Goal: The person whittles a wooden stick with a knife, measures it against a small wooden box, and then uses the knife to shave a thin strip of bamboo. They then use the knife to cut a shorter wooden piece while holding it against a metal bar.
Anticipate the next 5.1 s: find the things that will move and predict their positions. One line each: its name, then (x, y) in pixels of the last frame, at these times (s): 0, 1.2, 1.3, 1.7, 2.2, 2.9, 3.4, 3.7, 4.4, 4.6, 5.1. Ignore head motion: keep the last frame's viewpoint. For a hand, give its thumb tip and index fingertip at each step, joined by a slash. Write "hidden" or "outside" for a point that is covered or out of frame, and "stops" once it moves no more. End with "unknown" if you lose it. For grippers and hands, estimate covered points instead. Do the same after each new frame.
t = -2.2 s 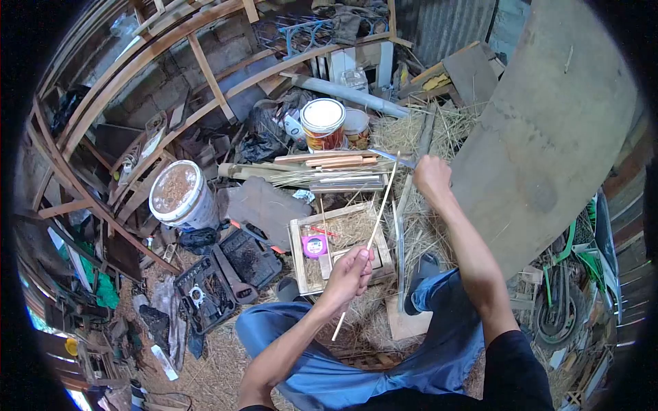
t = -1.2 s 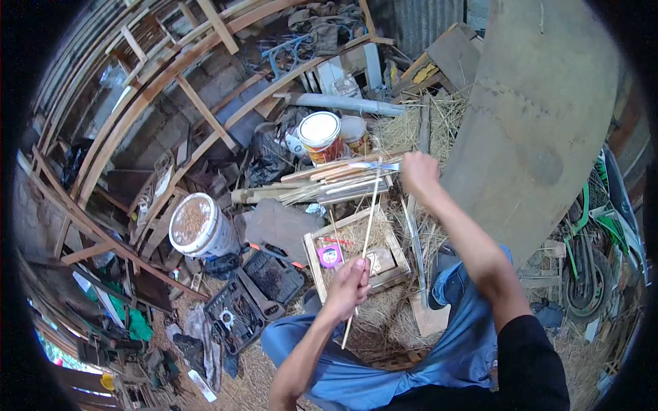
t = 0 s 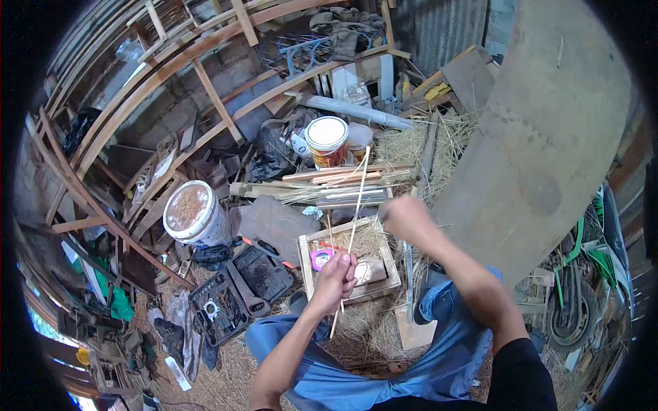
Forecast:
thin bamboo stick: (352, 240) (354, 260) (357, 260) (359, 257) (360, 254) (342, 252) (363, 251) (357, 255) (346, 262) (365, 267) (345, 255)
knife with dark handle: (374, 213) (421, 174) (424, 172) (382, 194) (375, 205) (450, 161) (399, 172) (393, 174) (356, 214) (412, 164) (344, 255)
left hand: (346, 252)/(355, 263) (352, 272)/(355, 285) (353, 269)/(357, 280) (355, 270)/(357, 280) (357, 268)/(358, 273) (339, 268)/(341, 271) (360, 273)/(365, 270) (355, 267)/(360, 252) (347, 263)/(356, 258) (359, 277)/(367, 260) (345, 261)/(356, 262)
right hand: (391, 209)/(391, 210) (448, 174)/(449, 175) (429, 175)/(428, 175) (407, 194)/(408, 196) (400, 200)/(399, 201) (437, 167)/(443, 175) (374, 191)/(381, 201) (376, 181)/(382, 200) (382, 206)/(384, 207) (423, 172)/(424, 173) (361, 238)/(365, 237)

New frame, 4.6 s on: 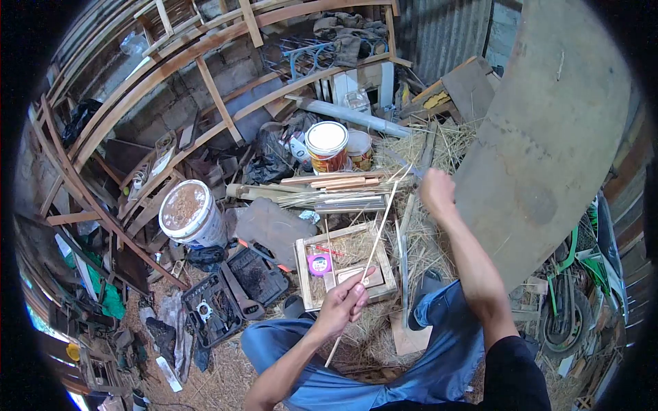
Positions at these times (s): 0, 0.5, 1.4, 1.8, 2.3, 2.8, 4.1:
thin bamboo stick: (366, 271) (347, 259) (346, 258) (349, 268) (348, 267) (345, 266) (337, 269)
knife with dark handle: (413, 172) (345, 259) (344, 260) (375, 203) (361, 229) (354, 235) (411, 177)
left hand: (360, 281)/(368, 265) (347, 265)/(357, 266) (342, 263)/(352, 266) (346, 267)/(356, 273) (349, 270)/(352, 266) (346, 271)/(348, 265) (337, 276)/(337, 264)
right hand: (423, 180)/(424, 180) (361, 242)/(365, 242) (365, 246)/(368, 247) (395, 202)/(397, 203) (384, 218)/(384, 220) (380, 228)/(380, 229) (416, 189)/(420, 190)

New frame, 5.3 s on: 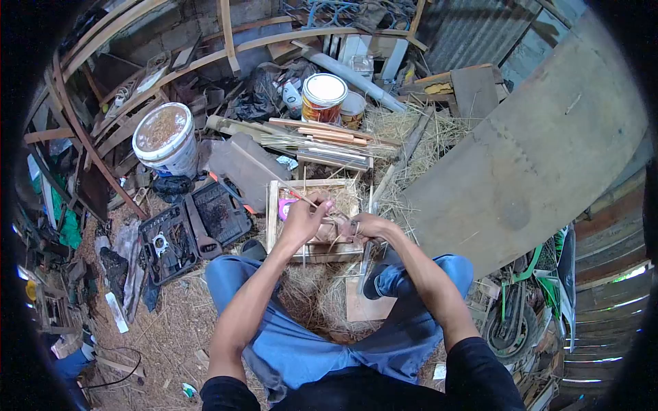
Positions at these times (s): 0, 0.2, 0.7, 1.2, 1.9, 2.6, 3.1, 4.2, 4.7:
thin bamboo stick: (306, 200) (284, 183) (310, 199) (309, 203) (292, 196) (305, 193) (307, 199) stops
knife with dark handle: (347, 220) (382, 209) (350, 225) (349, 234) stops
left hand: (328, 200)/(325, 201) (325, 196)/(322, 201) (343, 210)/(337, 212) (343, 213)/(339, 216) (318, 206)/(321, 207) (334, 209)/(334, 210) (338, 215)/(339, 217) stops
right hand: (347, 232)/(351, 235) (375, 220)/(383, 222) (351, 232)/(355, 235) (350, 240)/(352, 245) (350, 241)/(350, 246) (356, 248)/(359, 248) (348, 241)/(352, 245) (353, 240)/(354, 243) (353, 248)/(354, 248)

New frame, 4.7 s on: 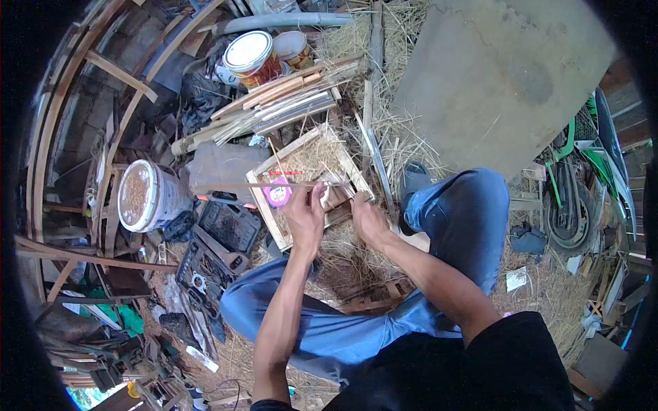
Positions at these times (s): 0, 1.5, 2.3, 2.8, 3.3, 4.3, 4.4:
thin bamboo stick: (270, 185) (258, 198) (258, 206) (257, 208) (256, 216) stops
knife with dark handle: (349, 190) (347, 195) (344, 194) (340, 196) (332, 201) stops
left hand: (316, 182)/(317, 184) (310, 190)/(311, 191) (309, 193)/(313, 195) (307, 196)/(313, 195) (302, 199)/(307, 197) (311, 197)/(314, 196) (308, 198)/(311, 197)
right hand: (358, 203)/(360, 202) (354, 207)/(357, 201) (356, 207)/(359, 202) (345, 207)/(353, 203) (343, 212)/(341, 200) (340, 211)/(343, 203) (341, 211)/(345, 203)

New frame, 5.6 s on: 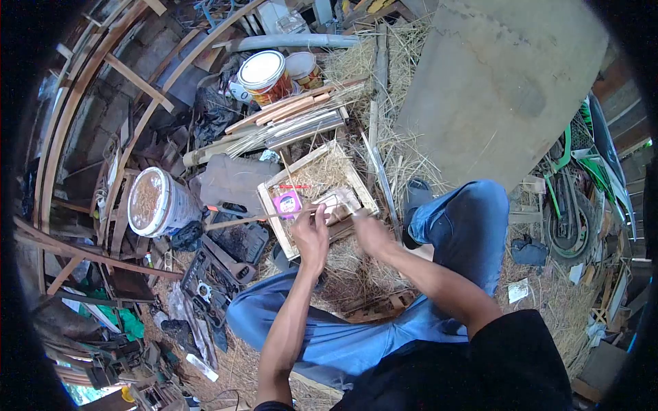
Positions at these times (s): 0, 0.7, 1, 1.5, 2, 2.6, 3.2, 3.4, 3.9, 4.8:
thin bamboo stick: (276, 215) (277, 214) (277, 212) (278, 211) (274, 217) (276, 214) (278, 217) (272, 217) (268, 218) (230, 193)
knife with dark handle: (351, 209) (350, 210) (346, 207) (351, 210) (353, 209) (348, 208) (351, 209) (337, 206) (344, 210) (332, 191)
left hand: (323, 204)/(321, 209) (319, 205)/(320, 207) (321, 204)/(322, 207) (323, 202)/(322, 207) (321, 202)/(320, 208) (320, 201)/(317, 202) (320, 200)/(320, 206) (316, 201)/(317, 205) (310, 201)/(316, 206) (264, 187)/(270, 194)
right hand: (358, 218)/(361, 215) (360, 220)/(362, 217) (359, 221)/(361, 218) (357, 219)/(359, 213) (358, 219)/(360, 214) (357, 221)/(360, 216) (360, 220)/(362, 216) (349, 222)/(350, 216) (350, 222)/(351, 213) (333, 200)/(341, 201)

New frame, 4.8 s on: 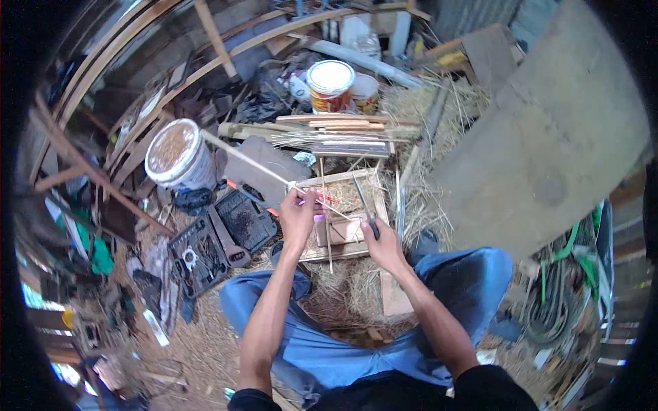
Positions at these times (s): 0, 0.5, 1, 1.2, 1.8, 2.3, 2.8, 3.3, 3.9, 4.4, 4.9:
thin bamboo stick: (278, 178) (323, 151) (386, 145) (389, 161) (405, 166) (398, 192) (373, 173) (385, 181) (372, 170) (385, 187) (375, 168)
knife with dark handle: (368, 214) (378, 204) (368, 215) (375, 213) (423, 154) (462, 145) (432, 149) (390, 175) (362, 203) (387, 163) (368, 201)
left hand: (313, 186)/(314, 195) (357, 214)/(356, 207) (365, 224)/(367, 218) (368, 224)/(373, 223) (370, 220)/(371, 220) (349, 241)/(350, 244) (336, 208)/(338, 211) (338, 213)/(338, 216) (352, 214)/(360, 219) (361, 229)/(367, 237) (362, 215)/(367, 220)
right hand: (367, 222)/(372, 225) (362, 220)/(364, 221) (385, 214)/(393, 215) (393, 204)/(396, 204) (444, 157)/(443, 158) (476, 156)/(476, 159) (432, 155)/(434, 161) (420, 173)/(420, 174) (391, 197)/(390, 196) (409, 175)/(410, 178) (398, 192)/(400, 195)

